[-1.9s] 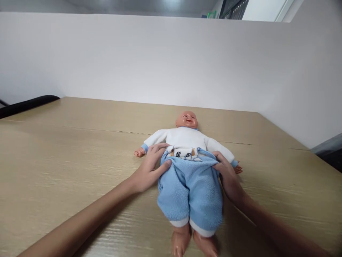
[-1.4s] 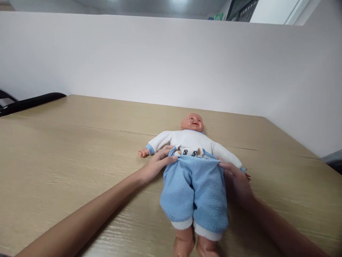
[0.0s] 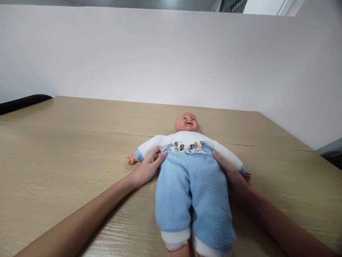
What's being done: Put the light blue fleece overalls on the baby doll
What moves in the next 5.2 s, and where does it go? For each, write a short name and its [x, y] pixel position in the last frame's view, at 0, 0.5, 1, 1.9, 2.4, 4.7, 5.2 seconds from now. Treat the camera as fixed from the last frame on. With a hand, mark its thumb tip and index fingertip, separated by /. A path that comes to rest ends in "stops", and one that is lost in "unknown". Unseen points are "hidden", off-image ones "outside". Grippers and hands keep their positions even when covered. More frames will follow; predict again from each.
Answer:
left hand: [169, 151]/[167, 156] [167, 167]/[168, 165] [166, 156]/[164, 158] [161, 149]/[162, 154] [164, 148]/[168, 145] [154, 151]/[156, 151] [161, 152]/[162, 153]
right hand: [211, 152]/[204, 152] [213, 162]/[209, 164] unknown

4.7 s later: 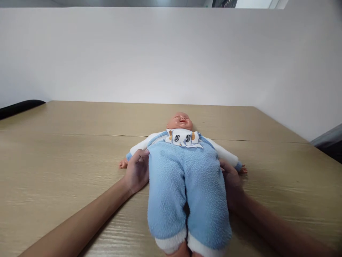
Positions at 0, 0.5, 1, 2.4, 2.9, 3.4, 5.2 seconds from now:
left hand: [151, 151]/[154, 150] [158, 151]/[159, 151] [158, 148]/[164, 143] [158, 146]/[162, 147] [156, 143]/[158, 147] [155, 146]/[157, 146] unknown

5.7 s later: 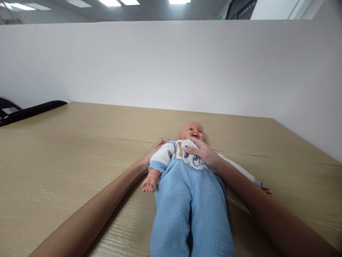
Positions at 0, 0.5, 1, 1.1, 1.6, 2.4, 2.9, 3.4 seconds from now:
right hand: [182, 148]/[185, 147] [184, 145]/[189, 144] [184, 142]/[190, 142] [186, 138]/[194, 142] [225, 176]/[222, 164] [244, 158]/[244, 150] [219, 163]/[217, 153] [224, 167]/[216, 155]

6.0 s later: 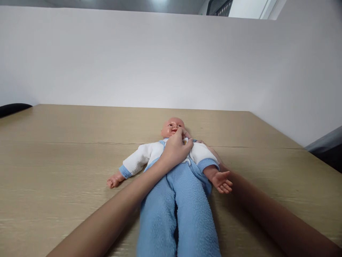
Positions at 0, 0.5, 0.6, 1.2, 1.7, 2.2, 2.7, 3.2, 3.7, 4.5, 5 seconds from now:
left hand: [191, 141]/[189, 139] [188, 139]/[187, 136] [188, 140]/[188, 137] [189, 140]/[190, 141] [189, 140]/[189, 138] [154, 159]/[155, 155] [147, 164]/[149, 170] [152, 166]/[153, 169] [151, 164]/[152, 169] [154, 159]/[152, 164] [191, 153]/[189, 149]

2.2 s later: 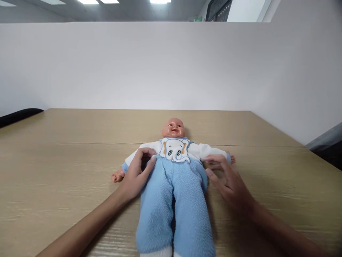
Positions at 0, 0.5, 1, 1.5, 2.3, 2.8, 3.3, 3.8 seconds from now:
left hand: [154, 157]/[155, 153] [147, 161]/[150, 167] [152, 163]/[153, 166] [151, 161]/[153, 166] [154, 156]/[152, 162] [188, 151]/[186, 147] [205, 162]/[206, 148] [194, 151]/[193, 139]
right hand: [208, 169]/[206, 160] [199, 163]/[200, 170] [198, 160]/[195, 161] [197, 159]/[193, 157] [201, 162]/[203, 163] [222, 164]/[222, 151] [217, 169]/[227, 148] [205, 179]/[201, 165]

